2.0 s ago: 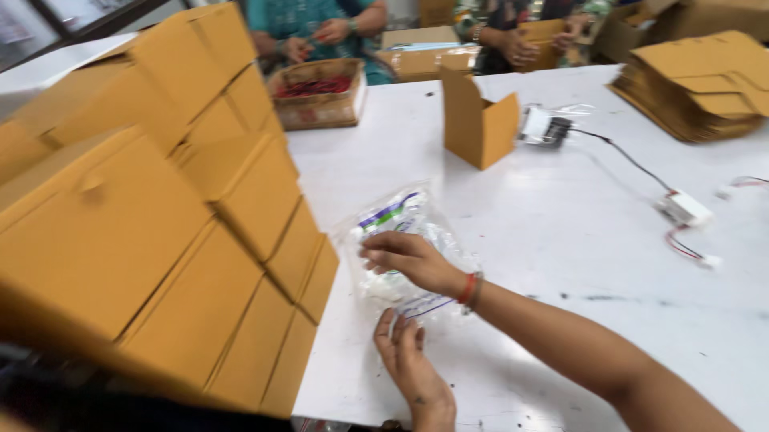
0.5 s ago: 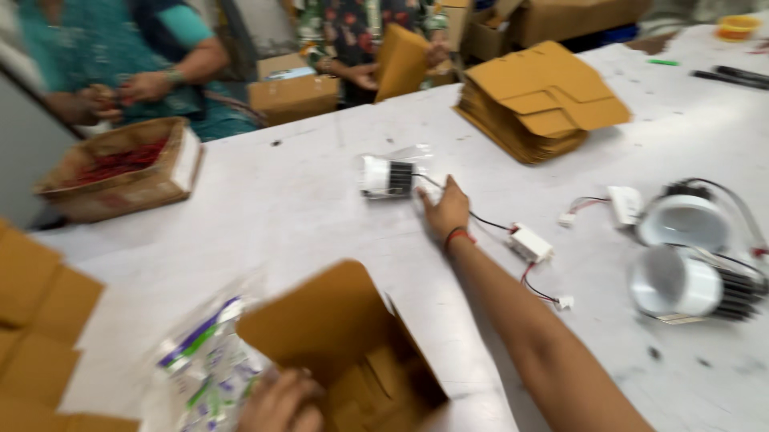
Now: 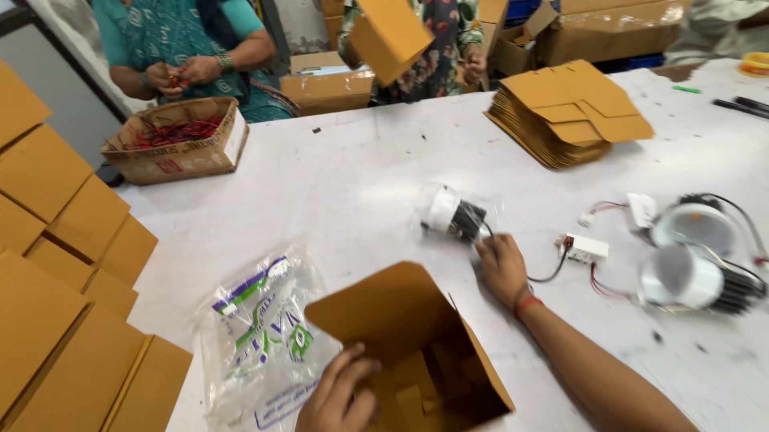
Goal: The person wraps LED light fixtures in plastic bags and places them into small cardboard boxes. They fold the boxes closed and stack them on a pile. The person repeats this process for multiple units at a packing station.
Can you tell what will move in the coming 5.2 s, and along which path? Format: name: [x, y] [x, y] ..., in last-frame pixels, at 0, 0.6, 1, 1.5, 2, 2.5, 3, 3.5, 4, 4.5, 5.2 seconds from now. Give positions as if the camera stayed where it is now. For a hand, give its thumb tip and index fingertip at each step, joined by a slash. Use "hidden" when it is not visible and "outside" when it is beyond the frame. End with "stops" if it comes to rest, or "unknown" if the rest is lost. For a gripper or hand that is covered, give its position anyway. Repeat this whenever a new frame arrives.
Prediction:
small brown cardboard box: [415, 360] [427, 422] outside [409, 388] [445, 414] outside [443, 421] [439, 408] [437, 422] outside outside
white and black LED downlight with driver: [454, 215] [559, 410] [568, 370] outside [443, 429] outside outside outside outside stops
left hand: [365, 409]/[356, 407] outside outside/[404, 425] [392, 411]/[368, 364] [376, 412]/[378, 369] outside/[337, 430] [409, 426]/[371, 373] [412, 431]/[371, 377] outside/[368, 377] [422, 410]/[389, 360] outside/[332, 362]
right hand: [483, 248]/[485, 246] outside/[564, 391] [561, 402]/[593, 342] outside/[475, 399] outside/[452, 362] [545, 421]/[515, 389] outside [465, 395]/[459, 382] [535, 375]/[526, 347] [463, 390]/[453, 342] [451, 382]/[437, 364]

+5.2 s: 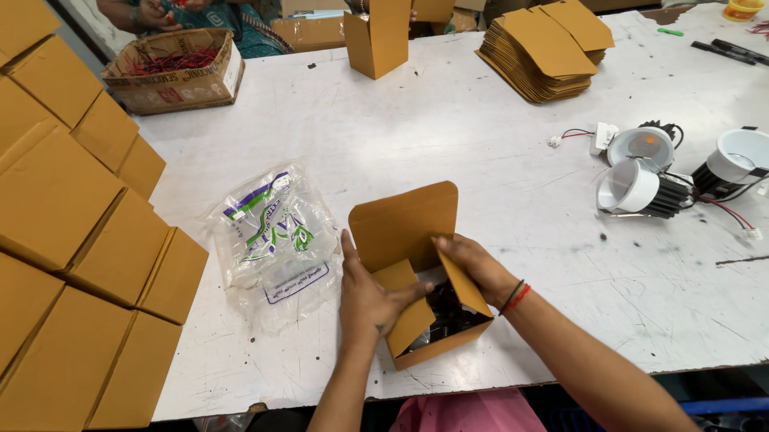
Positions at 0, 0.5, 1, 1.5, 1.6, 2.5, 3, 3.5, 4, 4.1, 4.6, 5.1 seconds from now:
small brown cardboard box: [423, 288] [426, 307] [426, 324] [428, 324] [428, 323] [438, 308] [419, 311] outside outside outside outside outside
left hand: [430, 288]/[337, 229] [401, 302]/[386, 270] [406, 387]/[411, 277] [421, 393]/[408, 284] [435, 371]/[410, 276] [440, 375]/[373, 288] [426, 358]/[368, 270] [313, 292]/[253, 282] [318, 297]/[277, 278] [316, 300]/[275, 278] [324, 294]/[283, 274] [269, 308]/[263, 304]
right hand: [434, 245]/[423, 243] [425, 272]/[417, 256] [475, 360]/[423, 273] [464, 371]/[424, 274] [448, 366]/[425, 274] [386, 331]/[351, 279] [429, 363]/[375, 279] [16, 89]/outside outside outside/[7, 1] outside [306, 282]/[291, 258]

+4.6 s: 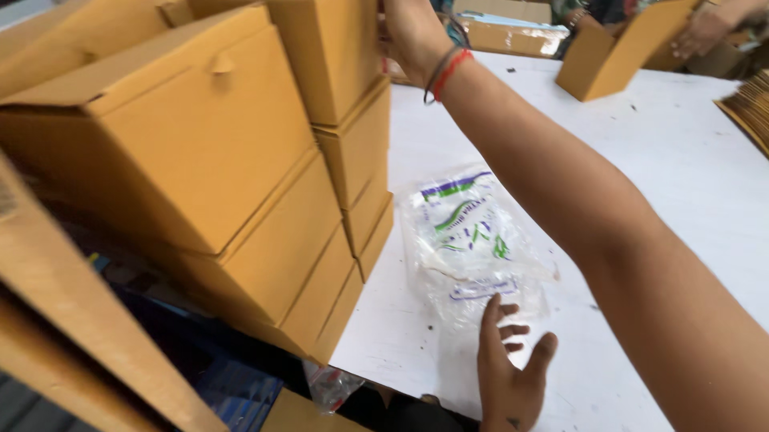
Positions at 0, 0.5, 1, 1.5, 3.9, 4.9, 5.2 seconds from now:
white and black LED downlight with driver: outside outside outside outside outside outside [717, 383]
clear plastic bag: hidden [475, 304] [572, 338] [641, 355] hidden [537, 334] [538, 335]
left hand: [552, 338]/[499, 295] [471, 322]/[462, 314] [604, 373]/[590, 346] [655, 384]/[654, 356] [563, 357]/[569, 336] [535, 357]/[549, 344] [531, 367]/[541, 347]
right hand: outside [493, 306]/[486, 276] [600, 353]/[589, 339] [660, 351]/[650, 339] unknown

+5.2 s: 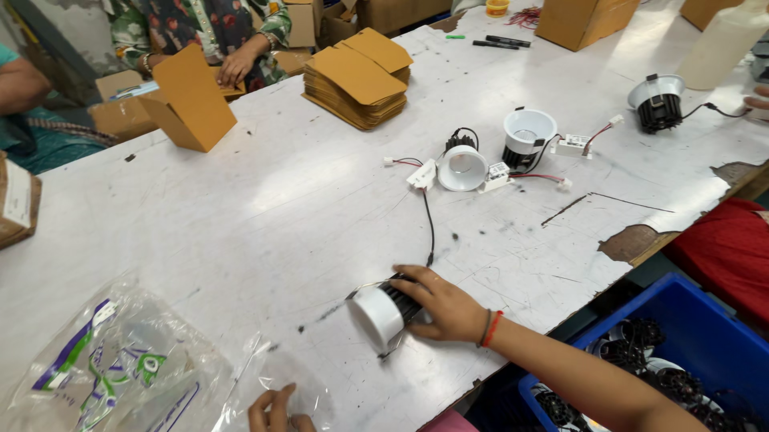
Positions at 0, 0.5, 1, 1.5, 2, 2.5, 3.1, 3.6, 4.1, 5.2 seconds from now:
white and black LED downlight with driver: [387, 311] [344, 330] [331, 389] [308, 351] [307, 385] [296, 399] [276, 398] [265, 373] [258, 231] [237, 173]
clear plastic bag: [279, 384] [255, 375] [249, 380] [234, 367] [244, 397] [237, 412] [252, 410] [249, 383] [244, 228] [226, 174]
left hand: [291, 417]/[288, 391] [269, 384]/[274, 363] [280, 390]/[283, 373] [256, 393]/[255, 391] [279, 395]/[277, 393] [253, 405]/[237, 393] [285, 409]/[283, 406] [328, 350]/[325, 345] [330, 384]/[323, 365] [280, 427]/[270, 416]
right hand: [410, 328]/[393, 280] [367, 369]/[348, 313] [353, 419]/[332, 358] [320, 393]/[328, 333] [325, 410]/[310, 373] [339, 412]/[303, 409] [322, 413]/[297, 402] [320, 385]/[310, 352] [269, 253]/[279, 220] [150, 384]/[145, 379]

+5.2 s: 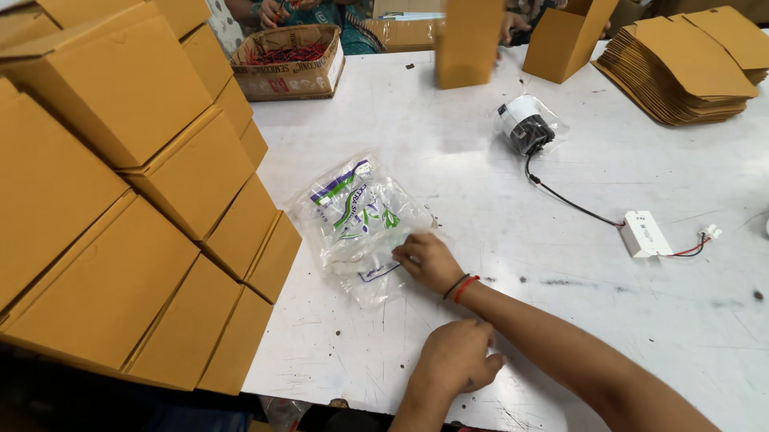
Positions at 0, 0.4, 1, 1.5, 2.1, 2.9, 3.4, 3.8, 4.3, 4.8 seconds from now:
white and black LED downlight with driver: outside outside outside outside outside outside [633, 265] [599, 291] [564, 355] [541, 342]
clear plastic bag: [390, 254] [393, 255] [438, 353] [456, 347] [468, 315] [495, 340] [486, 328] [473, 330] [477, 332] [484, 338]
left hand: [498, 363]/[486, 347] [481, 345]/[467, 339] [540, 331]/[511, 290] [539, 326]/[532, 320] [553, 340]/[536, 343] [543, 384]/[553, 367] [536, 362]/[540, 345] [521, 337]/[526, 319] [539, 331]/[539, 322] [538, 334]/[535, 324]
right hand: [400, 259]/[398, 253] [413, 255]/[415, 250] [537, 311]/[534, 322] [539, 323]/[548, 342] [532, 344]/[542, 348] outside [650, 294]/[651, 256] [631, 335]/[633, 283] [613, 407]/[624, 351] [593, 393]/[598, 350]

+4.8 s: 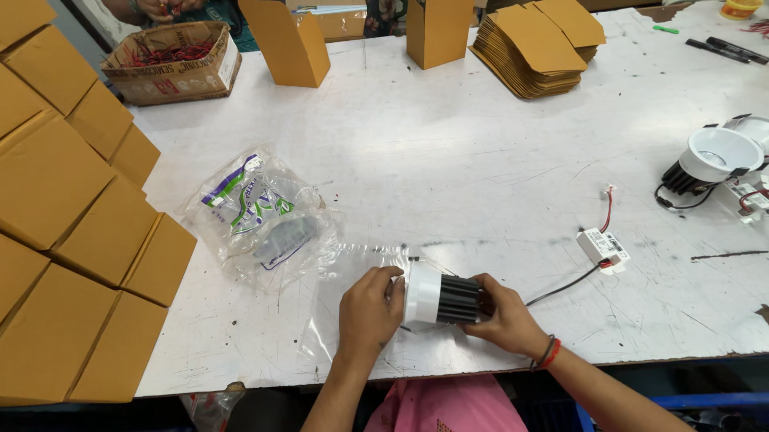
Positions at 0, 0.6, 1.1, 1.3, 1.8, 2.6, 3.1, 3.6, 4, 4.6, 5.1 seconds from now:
white and black LED downlight with driver: [440, 296] [421, 300] [406, 302] [401, 305] [427, 282] [452, 291] [412, 329] [409, 291] [428, 265] [448, 239] [423, 241]
clear plastic bag: [354, 294] [345, 300] [334, 299] [335, 299] [340, 273] [354, 300] [356, 304] [376, 292] [409, 250] [440, 227] [416, 238]
left hand: [400, 282]/[399, 274] [383, 274]/[379, 274] [365, 267]/[362, 268] [371, 272]/[367, 274] [354, 283]/[351, 287] [387, 279]/[386, 283] [375, 284]/[373, 289] [409, 318]/[405, 315] [445, 306]/[445, 297] [434, 277]/[401, 264] [444, 276]/[442, 275]
right hand: [460, 326]/[465, 290] [441, 329]/[444, 287] [434, 322]/[427, 297] [432, 318]/[420, 298] [446, 310]/[454, 273] [455, 329]/[481, 294] [440, 354]/[442, 316] [426, 324]/[432, 284] [436, 299]/[454, 269] [454, 275]/[469, 256] [438, 271]/[456, 239]

